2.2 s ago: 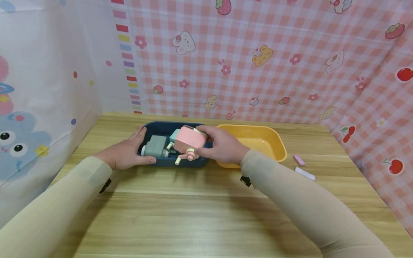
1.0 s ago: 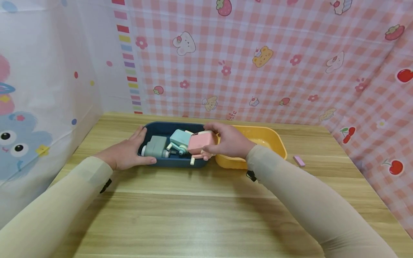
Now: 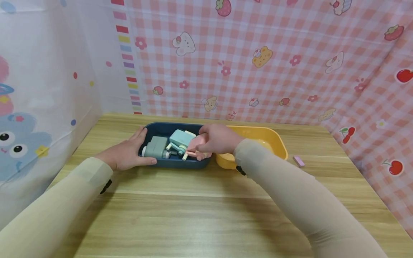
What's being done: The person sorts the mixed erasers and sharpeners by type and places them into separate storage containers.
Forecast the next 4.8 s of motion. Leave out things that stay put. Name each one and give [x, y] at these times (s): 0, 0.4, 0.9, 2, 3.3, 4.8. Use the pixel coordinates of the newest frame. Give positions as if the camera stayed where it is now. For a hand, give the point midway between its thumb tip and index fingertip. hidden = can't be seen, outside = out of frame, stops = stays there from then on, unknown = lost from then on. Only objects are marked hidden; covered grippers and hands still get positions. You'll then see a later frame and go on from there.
right hand: [197, 140] [196, 142] [193, 145] [190, 144] [192, 144] [216, 141]

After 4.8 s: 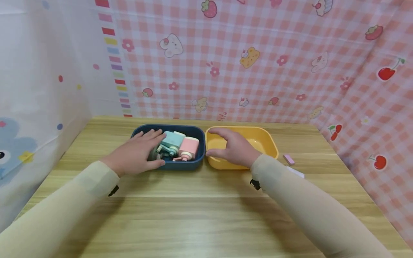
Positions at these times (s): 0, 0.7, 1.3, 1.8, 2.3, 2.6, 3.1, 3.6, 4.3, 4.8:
long white eraser: [296, 172] [296, 172] [296, 172] [296, 172] [296, 172] [296, 172] [291, 170] [293, 171] [292, 169] [290, 164]
left hand: [167, 148] [202, 159] [211, 166] [211, 167] unknown
right hand: [206, 141] [236, 145] [261, 149] [277, 155] [281, 162] [281, 161] [282, 168] [284, 168] [282, 167] [282, 163]

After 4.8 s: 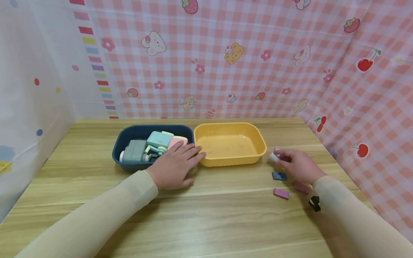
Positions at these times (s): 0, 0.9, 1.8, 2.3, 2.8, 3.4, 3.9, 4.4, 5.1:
long white eraser: [275, 158] [273, 149] [258, 140] [250, 139] [241, 138] [230, 136] [222, 135] [215, 135] [211, 133]
right hand: [270, 157] [268, 148] [255, 141] [246, 138] [236, 135] [227, 134] [219, 133] [212, 134] [209, 133]

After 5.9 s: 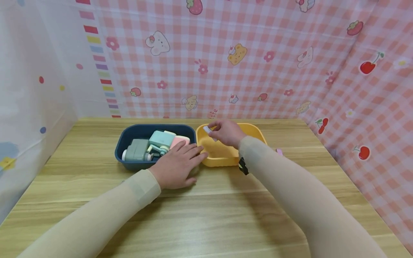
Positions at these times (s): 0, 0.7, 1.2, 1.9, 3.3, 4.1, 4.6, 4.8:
long white eraser: [208, 130] [208, 133] [208, 146] stops
right hand: [207, 132] [206, 133] [205, 135] [215, 127] [273, 148] [277, 155] stops

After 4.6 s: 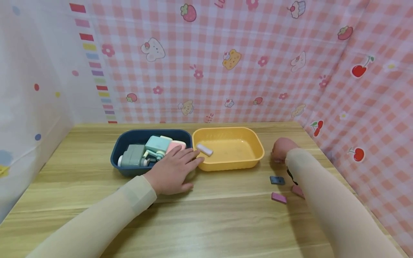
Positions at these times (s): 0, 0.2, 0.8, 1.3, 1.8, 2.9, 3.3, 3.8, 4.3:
small light pink eraser: hidden hidden hidden hidden [272, 152] [274, 145] [274, 140] [272, 135] [266, 135]
right hand: [274, 156] [274, 156] [274, 157] [274, 156] [268, 152] [268, 145] [268, 141] [266, 134] [261, 133]

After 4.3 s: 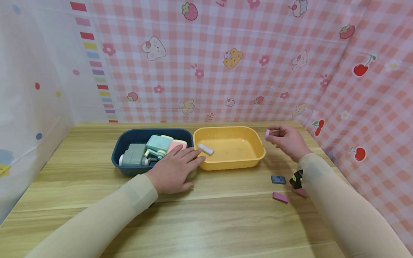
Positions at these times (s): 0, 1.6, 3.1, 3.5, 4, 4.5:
small light pink eraser: [267, 135] [244, 132] [222, 137] [220, 138] [218, 141] [215, 142]
right hand: [262, 132] [240, 130] [220, 135] [218, 137] [215, 138] [213, 140]

